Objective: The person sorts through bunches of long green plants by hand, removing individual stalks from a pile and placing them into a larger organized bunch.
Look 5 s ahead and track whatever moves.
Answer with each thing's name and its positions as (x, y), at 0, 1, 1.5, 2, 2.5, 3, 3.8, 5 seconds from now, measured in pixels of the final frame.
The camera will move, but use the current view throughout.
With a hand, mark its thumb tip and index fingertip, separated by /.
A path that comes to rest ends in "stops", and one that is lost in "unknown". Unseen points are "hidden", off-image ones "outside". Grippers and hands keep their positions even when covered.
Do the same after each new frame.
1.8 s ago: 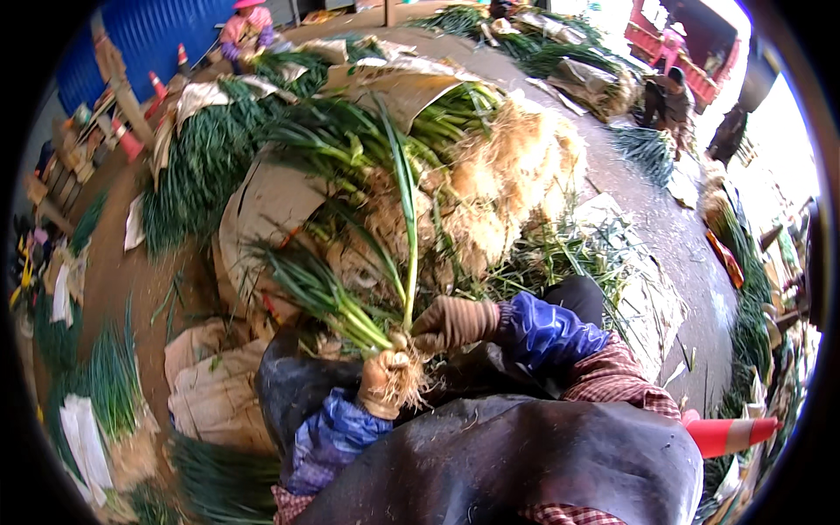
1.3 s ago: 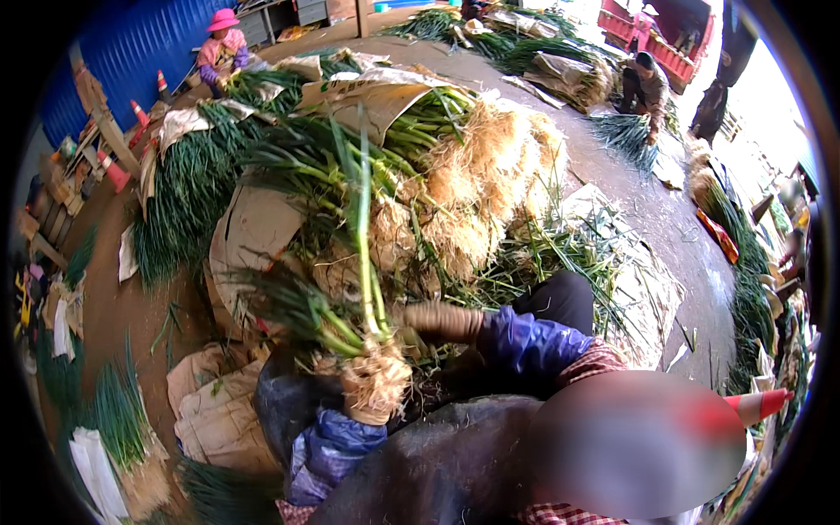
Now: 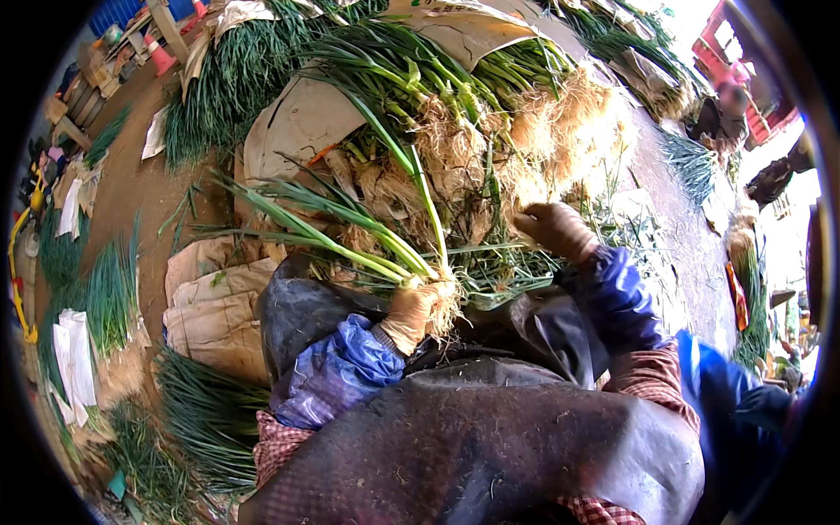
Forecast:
bunch of green onions: (381, 249) (368, 253) (355, 237) (345, 235) (336, 227) (348, 240) (341, 246) (348, 261)
green onion stalk: hidden hidden hidden (396, 107) (387, 131) (373, 176) (403, 178) (378, 188)
left hand: (451, 286)/(449, 277) (422, 263)/(422, 256) (408, 267)/(416, 237) (393, 266)/(399, 240) (379, 257)/(381, 223) (399, 276)/(407, 250) (377, 269)/(384, 247) (400, 292)/(416, 272)
right hand: (522, 231)/(523, 228) (515, 251)/(515, 229) (442, 150)/(446, 137) (429, 178)/(442, 182) (429, 201)/(426, 192) (385, 197)/(403, 226) (418, 248)/(422, 243) (431, 198)/(423, 202)

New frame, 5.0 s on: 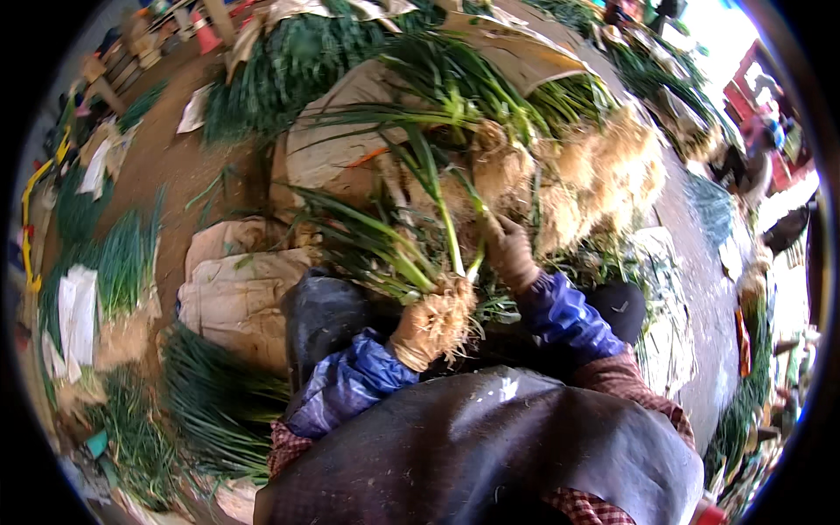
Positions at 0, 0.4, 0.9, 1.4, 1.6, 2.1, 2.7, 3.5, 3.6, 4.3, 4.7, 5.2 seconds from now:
bunch of green onions: (400, 262) (400, 241) (379, 270) (383, 294) (382, 276) (393, 281) (401, 271) (375, 280) (376, 276) (407, 260) (397, 254) (408, 243)
green onion stalk: (437, 197) hidden hidden hidden (431, 232) (419, 221) (424, 220) (433, 219) (412, 215) (416, 209) hidden hidden
green onion stalk: hidden hidden hidden hidden hidden hidden hidden hidden hidden (467, 97) (459, 88) (511, 118)
left hand: (446, 299)/(464, 282) (479, 269)/(490, 253) (423, 256)/(432, 240) (441, 286)/(452, 270) (420, 302)/(437, 286) (445, 318)/(464, 310) (402, 279)/(412, 281) (441, 293)/(444, 274) (450, 314)/(458, 292) (455, 306)/(465, 278) (424, 301)/(435, 279) (435, 297)/(450, 269)
right hand: (485, 214)/(475, 217) (499, 231)/(499, 231) (445, 283)/(436, 278) (448, 329)/(434, 326) (466, 367)/(460, 360) (444, 281)/(438, 273) (347, 321)/(328, 306) (404, 242)/(384, 221) (477, 178)/(467, 154) (479, 145)/(478, 122) (476, 140)/(484, 133) (552, 122)/(561, 122)

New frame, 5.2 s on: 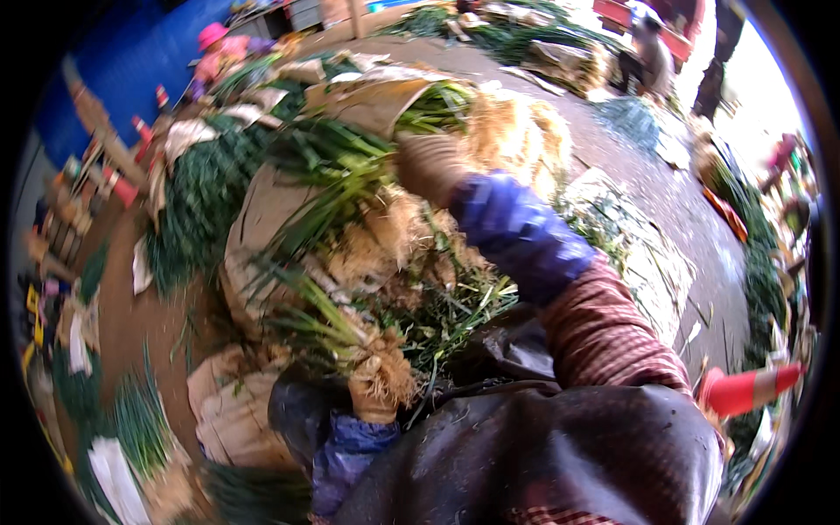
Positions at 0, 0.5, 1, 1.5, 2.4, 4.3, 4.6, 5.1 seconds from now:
bunch of green onions: (331, 328) (335, 334) (331, 335) (340, 339) (357, 328) (342, 364) (346, 358) (351, 364)
green onion stalk: (361, 177) (352, 281) (362, 269) (374, 277) hidden hidden hidden hidden
green onion stalk: hidden hidden hidden hidden (352, 214) (340, 295) (356, 253) (357, 286)
left hand: (374, 360)/(377, 329) (378, 356)/(378, 330) (373, 361)/(368, 329) (391, 365)/(385, 333) (411, 326)/(424, 308) (367, 395)/(383, 363) (377, 387)/(393, 357) (377, 403)/(396, 371)
right hand: (396, 158)/(405, 152) (374, 302)/(390, 319) (365, 264)/(362, 271) (430, 314)/(436, 327) (376, 293)/(387, 291) (352, 340)/(351, 333) (353, 257)/(343, 273) (360, 309)/(364, 323)

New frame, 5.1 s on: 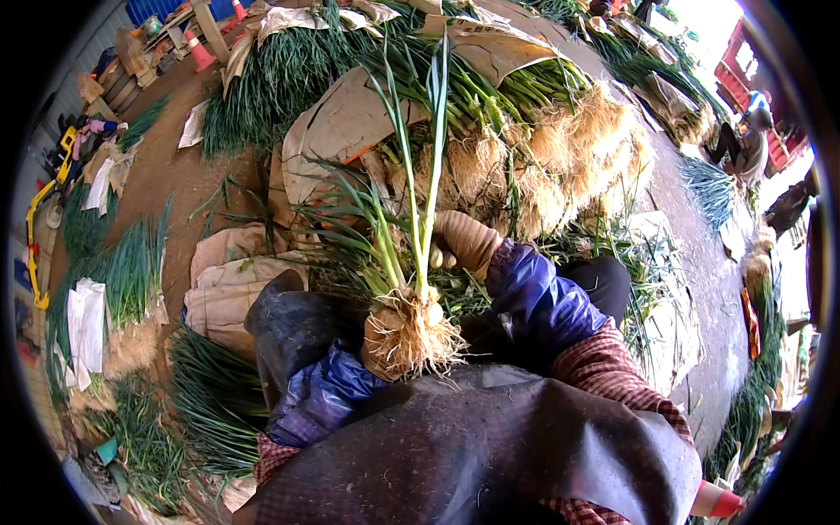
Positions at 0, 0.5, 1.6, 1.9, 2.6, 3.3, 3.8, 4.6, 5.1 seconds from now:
bunch of green onions: (390, 269) (387, 267) (380, 244) (383, 240) stops
pair of green onion stalks: hidden hidden hidden (479, 92) (479, 92) (488, 92) (482, 106) (436, 167) (453, 172)
left hand: (397, 319)/(430, 296) (396, 313)/(422, 292) (411, 290)/(433, 256) (419, 286)/(437, 253) (421, 289)/(450, 255) (422, 282)/(447, 248) (416, 283)/(437, 246) (423, 282)/(439, 251) (418, 285)/(435, 258)
right hand: (417, 223)/(415, 239) (480, 306)/(486, 299) (457, 254)/(474, 257) (460, 148)/(473, 143) (500, 125)/(513, 108) (503, 143)/(507, 121) (530, 149)/(538, 141) (456, 234)/(465, 246) (479, 169)/(469, 169)

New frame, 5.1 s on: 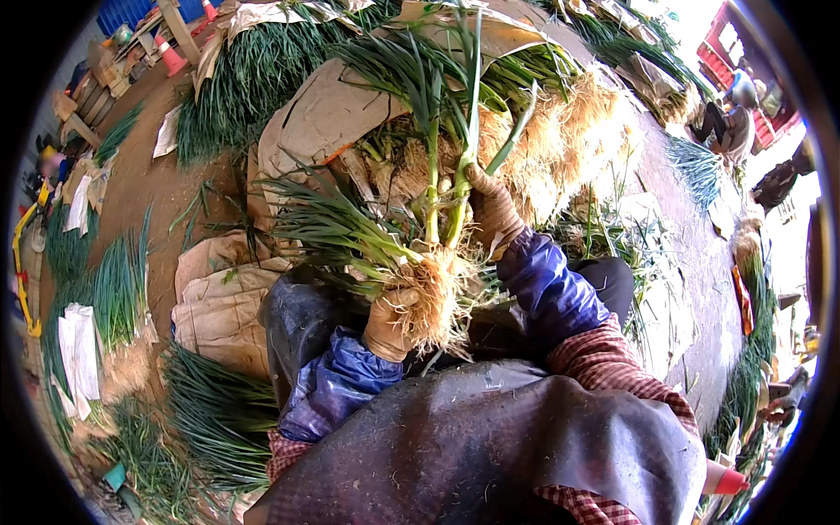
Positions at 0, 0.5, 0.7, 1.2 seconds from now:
left hand: (411, 295)/(427, 264) (408, 293)/(422, 264) (410, 293)/(423, 262) (408, 268)/(422, 246)
right hand: (469, 165)/(457, 165) (479, 186)/(469, 190) (465, 221)/(460, 220) (463, 290)/(467, 275)

